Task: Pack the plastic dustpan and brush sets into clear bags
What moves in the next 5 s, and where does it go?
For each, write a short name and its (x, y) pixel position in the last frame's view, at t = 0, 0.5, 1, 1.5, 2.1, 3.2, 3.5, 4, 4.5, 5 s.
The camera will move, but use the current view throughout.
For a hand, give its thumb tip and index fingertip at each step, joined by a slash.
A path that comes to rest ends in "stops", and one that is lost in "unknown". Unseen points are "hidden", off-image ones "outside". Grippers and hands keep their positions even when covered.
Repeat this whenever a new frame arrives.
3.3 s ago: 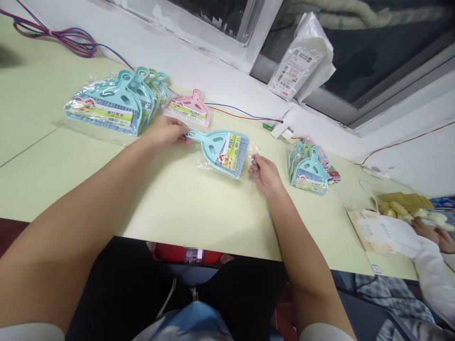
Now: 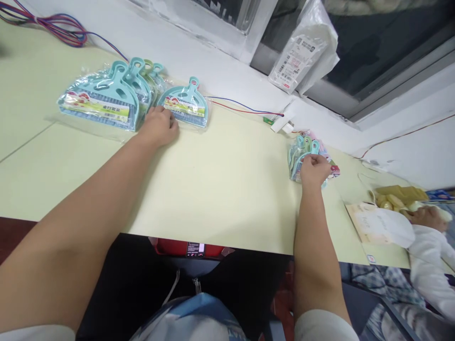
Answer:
teal plastic dustpan: (311, 171) (311, 171) (311, 171) (311, 171) (311, 171) (309, 167) (308, 165) (303, 165) (230, 188) (226, 173)
teal hand brush with blue bristles: hidden hidden hidden hidden hidden hidden (309, 162) (303, 162) (228, 185) (224, 169)
green and white paper label card: hidden hidden hidden hidden hidden hidden hidden (300, 174) (233, 200) (231, 184)
clear plastic bag: (311, 173) (311, 173) (311, 173) (311, 173) (311, 173) (309, 169) (308, 167) (302, 167) (227, 187) (224, 175)
left hand: (179, 123)/(178, 119) (177, 124)/(174, 114) (180, 129)/(174, 119) (182, 127)/(174, 112) (187, 131)/(175, 111) (215, 154)/(216, 147) (214, 153)/(215, 151) (214, 152)/(215, 151) (224, 143)/(219, 152) (209, 135)/(208, 142)
right hand: (308, 160)/(304, 159) (302, 159)/(299, 159) (299, 160)/(296, 159) stops

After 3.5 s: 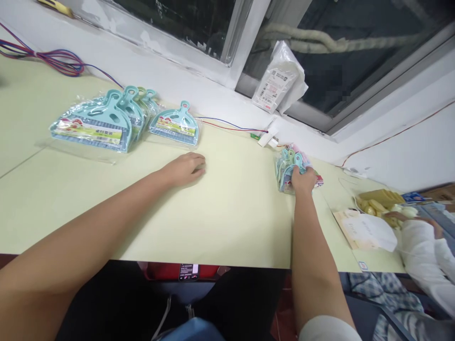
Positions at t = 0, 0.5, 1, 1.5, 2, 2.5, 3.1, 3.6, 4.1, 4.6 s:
teal plastic dustpan: (296, 176) (290, 177) (221, 203) (216, 188) (219, 176) (220, 174) (228, 168) (232, 169) (271, 158) (237, 172)
teal hand brush with blue bristles: (296, 173) (289, 173) (219, 200) (214, 185) (216, 173) (218, 170) (224, 166) (228, 165) (267, 156) (234, 169)
green and white paper label card: hidden (288, 185) (226, 215) (222, 199) (228, 183) (230, 180) (237, 173) (241, 172) (282, 160) (248, 171)
clear plastic bag: (296, 178) (289, 179) (218, 203) (214, 190) (214, 178) (215, 176) (219, 171) (218, 164) (213, 155) (223, 173)
left hand: (205, 170)/(206, 167) (205, 169)/(206, 168) (214, 161)/(210, 169) (199, 153)/(199, 159) (193, 148)/(194, 152) (194, 145)/(193, 151) (207, 157)/(205, 158) (198, 156)/(196, 151) (189, 158)/(189, 151) (202, 172)/(203, 167)
right hand: (296, 167)/(303, 167) (292, 157)/(295, 163) (208, 173)/(213, 175) (231, 188)/(238, 200) (239, 178)/(236, 182) (230, 180)/(229, 177) (237, 176)/(237, 173) (241, 175)/(242, 172) (277, 167)/(279, 165) (250, 176)/(249, 175)

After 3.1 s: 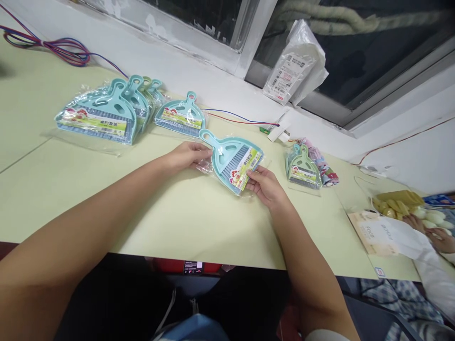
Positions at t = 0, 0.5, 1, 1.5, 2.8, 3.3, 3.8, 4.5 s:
teal plastic dustpan: (235, 163) (240, 163) (283, 153) (245, 167) (245, 165) stops
teal hand brush with blue bristles: (232, 160) (236, 160) (279, 150) (242, 164) (243, 162) stops
green and white paper label card: (245, 169) (249, 167) (295, 156) (257, 167) (256, 165) (266, 154) (270, 160) hidden
clear plastic bag: (226, 166) (225, 158) (220, 149) (230, 168) (239, 165) stops
left hand: (214, 150)/(211, 152) (204, 149)/(202, 144) (194, 152)/(195, 145) (208, 167)/(208, 161) (230, 186)/(235, 176) (231, 171)/(234, 163) (231, 172)/(230, 163) (221, 173)/(224, 173)
right hand: (245, 172)/(245, 168) (249, 170)/(250, 167) (289, 163)/(291, 161) (258, 172)/(257, 170) (256, 166)/(261, 166) (266, 156)/(271, 162) (271, 159)/(275, 166) (241, 161)/(236, 159)

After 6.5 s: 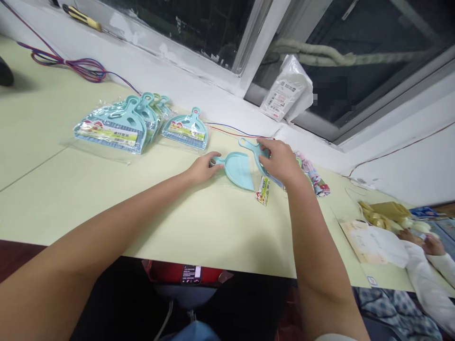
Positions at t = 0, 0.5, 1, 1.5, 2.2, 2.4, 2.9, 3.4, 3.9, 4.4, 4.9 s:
teal plastic dustpan: (242, 170) (241, 167) (241, 167) (241, 167) (241, 167) (241, 167) (239, 164) (240, 155) (238, 164) stops
teal hand brush with blue bristles: (267, 161) (252, 175) (242, 195) (230, 205) stops
left hand: (225, 165)/(222, 156) (223, 152)/(220, 152) (225, 172)/(222, 179) (214, 164)/(212, 170) (222, 178)/(227, 177) (222, 183)/(228, 181) (221, 176)/(223, 180) (225, 183)/(228, 184) (212, 156)/(215, 156) (194, 142)/(196, 148) (194, 143)/(196, 149)
right hand: (264, 156)/(256, 141) (251, 180)/(241, 166) (237, 190)/(231, 178) (227, 198)/(223, 190) (259, 175)/(256, 174) (252, 183)/(248, 182) (247, 180)/(242, 180) (253, 172)/(246, 170) (255, 176)/(250, 175) (274, 172)/(271, 176) unknown

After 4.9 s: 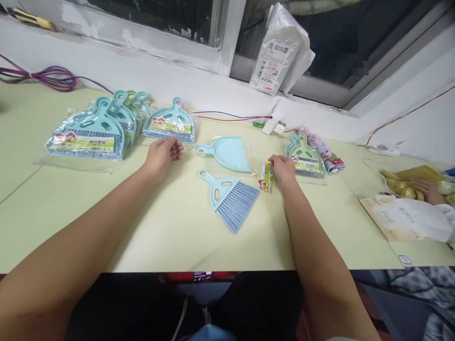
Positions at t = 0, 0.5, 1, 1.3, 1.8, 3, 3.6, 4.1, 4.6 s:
teal hand brush with blue bristles: (230, 198) (230, 198) (230, 198) (230, 198) (230, 201) (227, 153) stops
left hand: (175, 139)/(180, 145) (181, 141)/(184, 148) (187, 145)/(190, 154) (192, 148)/(194, 156) (195, 150)/(196, 159) (197, 156)/(196, 144) (199, 161)/(204, 150) (198, 159)/(205, 151) (200, 161)/(202, 146)

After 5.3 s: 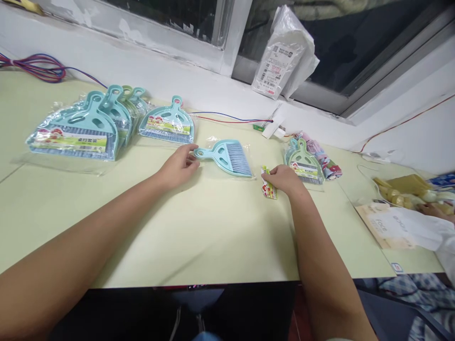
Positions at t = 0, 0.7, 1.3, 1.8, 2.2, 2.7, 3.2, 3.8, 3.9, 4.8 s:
teal plastic dustpan: (232, 158) (232, 159) (233, 159) (233, 159) (234, 157) (245, 172) (246, 171) (244, 165) (244, 165) (249, 157)
teal hand brush with blue bristles: (230, 157) (230, 158) (230, 157) (231, 157) (232, 156) (242, 169) (242, 168) (240, 163) (240, 163) (246, 154)
green and white paper label card: (270, 182) (273, 180) (271, 173) (268, 174) (263, 171) (253, 171) (252, 172) (248, 165) (249, 165) (256, 159)
left hand: (200, 165)/(198, 148) (201, 162)/(199, 147) (205, 159)/(200, 145) (211, 160)/(206, 149) (211, 158)/(208, 150) (222, 168)/(220, 158) (220, 168)/(220, 159) (218, 163)/(215, 153) (219, 163)/(216, 153) (217, 175)/(220, 168)

